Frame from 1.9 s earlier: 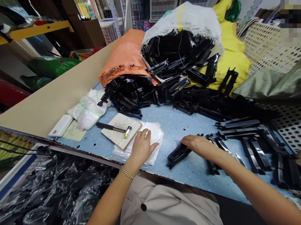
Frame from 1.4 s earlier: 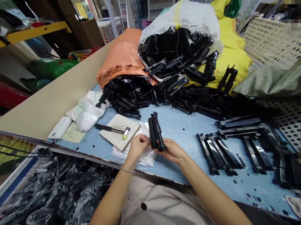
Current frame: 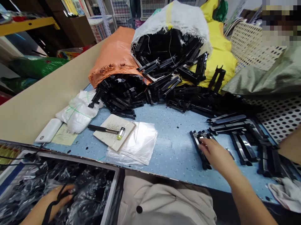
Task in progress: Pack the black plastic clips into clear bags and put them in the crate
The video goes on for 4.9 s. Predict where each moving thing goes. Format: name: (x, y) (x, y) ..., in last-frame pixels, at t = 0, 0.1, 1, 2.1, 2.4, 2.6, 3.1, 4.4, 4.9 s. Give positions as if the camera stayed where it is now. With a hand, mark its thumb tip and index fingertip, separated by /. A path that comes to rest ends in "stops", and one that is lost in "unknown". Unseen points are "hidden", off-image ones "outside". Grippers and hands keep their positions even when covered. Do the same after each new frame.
black plastic clip: (200, 150) (202, 150) (153, 136) (151, 150) (143, 142) (136, 162) (87, 181) hidden hidden
black plastic clip: (217, 142) (217, 142) (217, 142) (217, 142) (217, 142) (217, 142) (213, 148) (154, 129) (146, 146)
clear plastic bag: (140, 144) (140, 144) (142, 145) (142, 139) (145, 140) (136, 156) (89, 182) hidden hidden
clear plastic bag: hidden hidden hidden hidden hidden hidden (140, 145) (141, 143) (143, 139)
left hand: (70, 195)/(75, 191) (75, 187)/(76, 185) (146, 141)/(139, 142) (133, 142)/(137, 128) (149, 163)/(159, 146) (142, 184)/(148, 173) (90, 180)/(91, 179) (139, 137)/(136, 138) (136, 141)/(140, 131)
right hand: (199, 146)/(197, 143) (206, 150)/(207, 148) (154, 144)/(152, 144) (158, 155)/(154, 157) (151, 149)/(151, 147) (150, 171)/(146, 164) (222, 156)/(220, 152) (158, 137)/(156, 136) (157, 151)/(156, 149)

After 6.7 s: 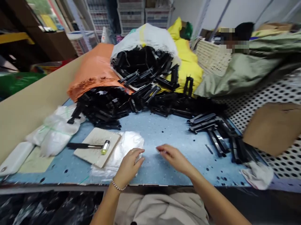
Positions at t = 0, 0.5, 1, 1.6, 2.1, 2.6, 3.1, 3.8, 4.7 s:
black plastic clip: (206, 126) (175, 144) (165, 150) (160, 156) (160, 148) (162, 151) (170, 155) (173, 146) (190, 149)
black plastic clip: (201, 119) (201, 119) (201, 119) (202, 120) (172, 148) (154, 148) (157, 157) (170, 148) (175, 148)
black plastic clip: (218, 141) (218, 141) (218, 141) (218, 141) (218, 141) (218, 141) (210, 141) (158, 150) (169, 165)
black plastic clip: hidden hidden hidden hidden (203, 121) (203, 121) (203, 121) (203, 121) (173, 146)
left hand: (143, 160)/(147, 154) (178, 156)/(175, 143) (169, 144)/(167, 145) (157, 150)/(155, 141) (169, 141)/(180, 151) (156, 142)/(159, 144) (155, 154)/(153, 146) (162, 144)/(154, 136) (171, 145)/(171, 138)
right hand: (164, 151)/(158, 148) (184, 133)/(180, 128) (173, 137)/(170, 146) (198, 122)/(190, 119) (180, 143)/(176, 130) (160, 163)/(164, 166) (214, 138)/(212, 131) (167, 161)/(169, 164) (183, 153)/(175, 156)

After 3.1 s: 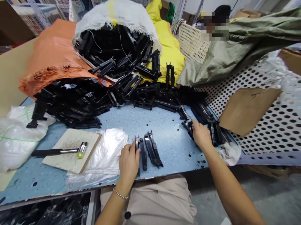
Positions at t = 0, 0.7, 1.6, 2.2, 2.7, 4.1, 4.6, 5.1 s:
black plastic clip: (153, 149) (155, 141) (179, 136) stops
black plastic clip: (140, 153) (151, 144) (157, 142) (157, 142) (157, 142) (157, 142) (168, 142) (168, 148)
black plastic clip: (190, 130) (138, 148) (151, 160) (149, 147) (141, 152) (159, 152) stops
black plastic clip: (183, 111) (183, 111) (152, 143) (140, 149) (124, 145) (142, 149) (150, 145) (150, 145)
black plastic clip: (166, 105) (166, 105) (166, 105) (166, 105) (166, 105) (129, 159) (137, 157) (130, 149)
left hand: (138, 150)/(136, 142) (143, 141)/(135, 132) (151, 140)/(152, 133) (142, 140)/(144, 138) (131, 143)/(118, 135) (128, 146)/(135, 145) (140, 145)/(140, 138) (115, 145)/(115, 146)
right hand: (194, 127)/(192, 120) (149, 157)/(152, 159) (165, 146)/(158, 150) (148, 161)/(149, 161) (145, 148)/(147, 154) (142, 175)/(146, 175) (161, 153)/(160, 138) (141, 156)/(138, 151)

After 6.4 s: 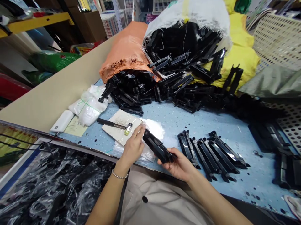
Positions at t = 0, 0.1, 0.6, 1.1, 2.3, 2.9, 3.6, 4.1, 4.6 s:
black plastic clip: (206, 158) (206, 158) (206, 158) (206, 158) (206, 158) (206, 158) (206, 158) (192, 154) (178, 139)
black plastic clip: (188, 149) (188, 149) (188, 152) (177, 145) (165, 150) (169, 146) (115, 187) hidden hidden
black plastic clip: (158, 147) (157, 144) (78, 191) hidden hidden hidden hidden hidden hidden
clear plastic bag: (150, 137) (152, 138) (86, 194) hidden hidden hidden hidden hidden hidden
clear plastic bag: hidden hidden (147, 141) (151, 137) (150, 138) (154, 138) (123, 180) hidden hidden
left hand: (141, 143)/(147, 127) (149, 153)/(160, 137) (82, 190)/(85, 187) (154, 143)/(157, 140) (147, 143)/(152, 130) (139, 152)/(149, 142) (116, 194)/(123, 187) (151, 147)/(152, 146) (150, 134)/(147, 135)
right hand: (165, 148)/(159, 152) (164, 145)/(159, 150) (186, 146)/(175, 138) (191, 141)/(185, 137) (170, 157)/(167, 160) (172, 156)/(163, 157) (180, 168)/(174, 161) (199, 162)/(197, 155) (177, 148)/(172, 144)

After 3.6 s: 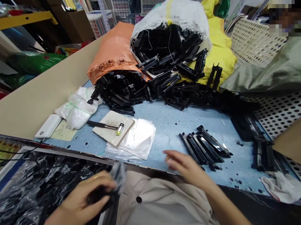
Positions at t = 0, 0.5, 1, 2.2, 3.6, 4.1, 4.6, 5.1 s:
black plastic clip: (206, 148) (206, 148) (206, 148) (206, 148) (204, 150) (191, 148) (150, 126) (158, 129)
black plastic clip: (192, 149) (182, 148) (166, 134) (147, 125) (68, 190) hidden hidden hidden
clear plastic bag: (139, 139) (142, 136) (143, 137) (139, 139) (72, 189) hidden hidden hidden
left hand: (108, 193)/(116, 186) (143, 145)/(144, 144) (142, 132)/(139, 134) (141, 135)/(132, 135) (71, 193)/(73, 190) (151, 136)/(149, 136) (144, 134)/(138, 135) (134, 132)/(137, 131)
right hand: (171, 162)/(166, 156) (189, 155)/(188, 148) (168, 143)/(163, 140) (149, 134)/(148, 133) (211, 152)/(211, 149) (196, 151)/(195, 145) (151, 134)/(149, 133) (158, 138)/(152, 137)

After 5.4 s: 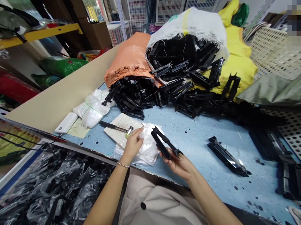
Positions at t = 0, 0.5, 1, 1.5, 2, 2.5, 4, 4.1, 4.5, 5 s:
black plastic clip: (228, 157) (228, 157) (218, 147) (195, 154) (159, 132) (162, 142) (58, 177) hidden hidden hidden
black plastic clip: (165, 144) (151, 151) (100, 175) hidden hidden hidden hidden hidden hidden hidden
clear plastic bag: (148, 141) (147, 144) (101, 175) hidden hidden hidden hidden hidden hidden hidden
clear plastic bag: hidden hidden (147, 143) (152, 140) (148, 145) (148, 141) (67, 175) hidden hidden hidden
left hand: (142, 138)/(145, 128) (158, 178)/(167, 160) (109, 175)/(111, 169) (155, 141)/(152, 142) (153, 140)/(147, 140) (138, 138)/(144, 130) (70, 180)/(70, 169) (76, 178)/(77, 167) (81, 179)/(78, 176) (43, 185)/(27, 186)
right hand: (166, 151)/(161, 150) (154, 165)/(151, 162) (216, 149)/(219, 143) (202, 162)/(201, 154) (160, 140)/(159, 139) (163, 150)/(162, 152) (147, 163)/(147, 162) stops

